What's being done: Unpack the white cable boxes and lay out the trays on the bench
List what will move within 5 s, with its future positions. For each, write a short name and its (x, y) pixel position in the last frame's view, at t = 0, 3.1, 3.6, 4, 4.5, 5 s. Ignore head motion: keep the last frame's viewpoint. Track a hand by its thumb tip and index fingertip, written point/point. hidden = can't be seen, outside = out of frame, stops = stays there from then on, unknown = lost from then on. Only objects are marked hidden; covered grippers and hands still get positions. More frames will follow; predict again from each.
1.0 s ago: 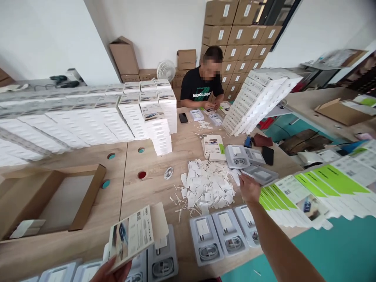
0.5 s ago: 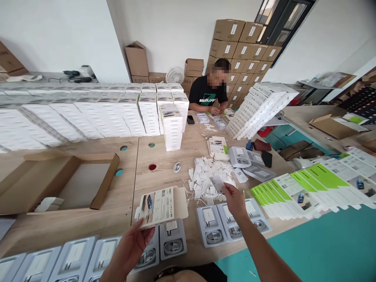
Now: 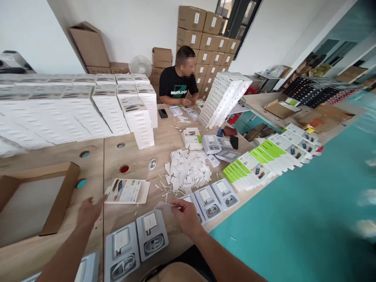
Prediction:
white printed cable box: (126, 191) (75, 235) (69, 276) outside outside outside
small white CE leaflet: (165, 208) hidden (155, 191) stops
plastic tray with charger and cable: (152, 233) (152, 233) (152, 233) (151, 222) (147, 211) (156, 230)

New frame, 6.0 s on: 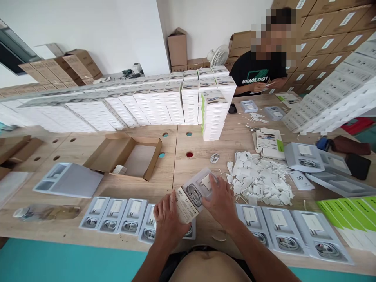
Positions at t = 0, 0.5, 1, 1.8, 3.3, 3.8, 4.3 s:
white printed cable box: (183, 207) (188, 191) (197, 220) (179, 233) (201, 180) outside outside
plastic tray with charger and cable: (320, 236) (320, 236) (320, 236) (320, 236) (320, 236) (320, 236) (315, 228)
left hand: (185, 219)/(175, 191) (191, 206)/(172, 184) (186, 199)/(184, 188) (183, 209)/(187, 198) unknown
right hand: (207, 195)/(211, 175) (196, 202)/(206, 180) (211, 196)/(207, 190) (206, 199)/(204, 204) (203, 208)/(222, 175) outside (318, 240)/(326, 221)

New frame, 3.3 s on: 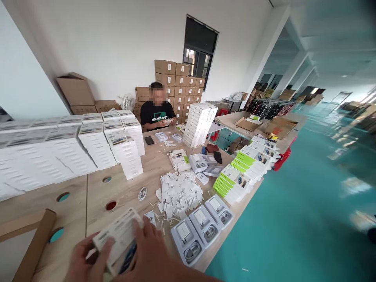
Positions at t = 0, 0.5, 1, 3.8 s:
white printed cable box: (119, 240) (236, 172) (244, 177) hidden
right hand: outside/(140, 217) (237, 182)/(236, 166) (224, 219)/(222, 202) (159, 183)/(159, 184)

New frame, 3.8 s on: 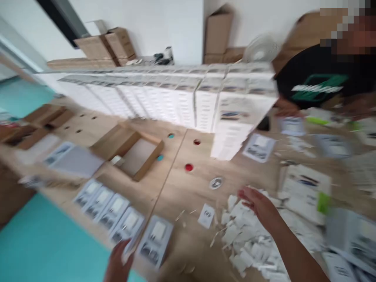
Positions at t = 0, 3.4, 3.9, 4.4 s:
plastic tray with charger and cable: (155, 240) (56, 203) (58, 196) (86, 213)
plastic tray with charger and cable: (87, 193) (32, 195) hidden hidden
left hand: (133, 258)/(132, 246) (54, 210)/(67, 193) (50, 202)/(66, 196) (86, 219)/(106, 204)
right hand: (240, 194)/(238, 191) (56, 216)/(71, 207) (60, 210)/(76, 198) (85, 235)/(97, 213)

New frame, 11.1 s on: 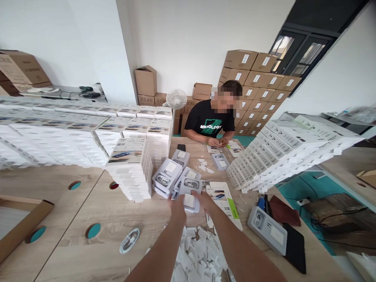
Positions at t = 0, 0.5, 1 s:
right hand: (192, 190)/(193, 192) (196, 179)/(198, 181) (195, 180)/(196, 178)

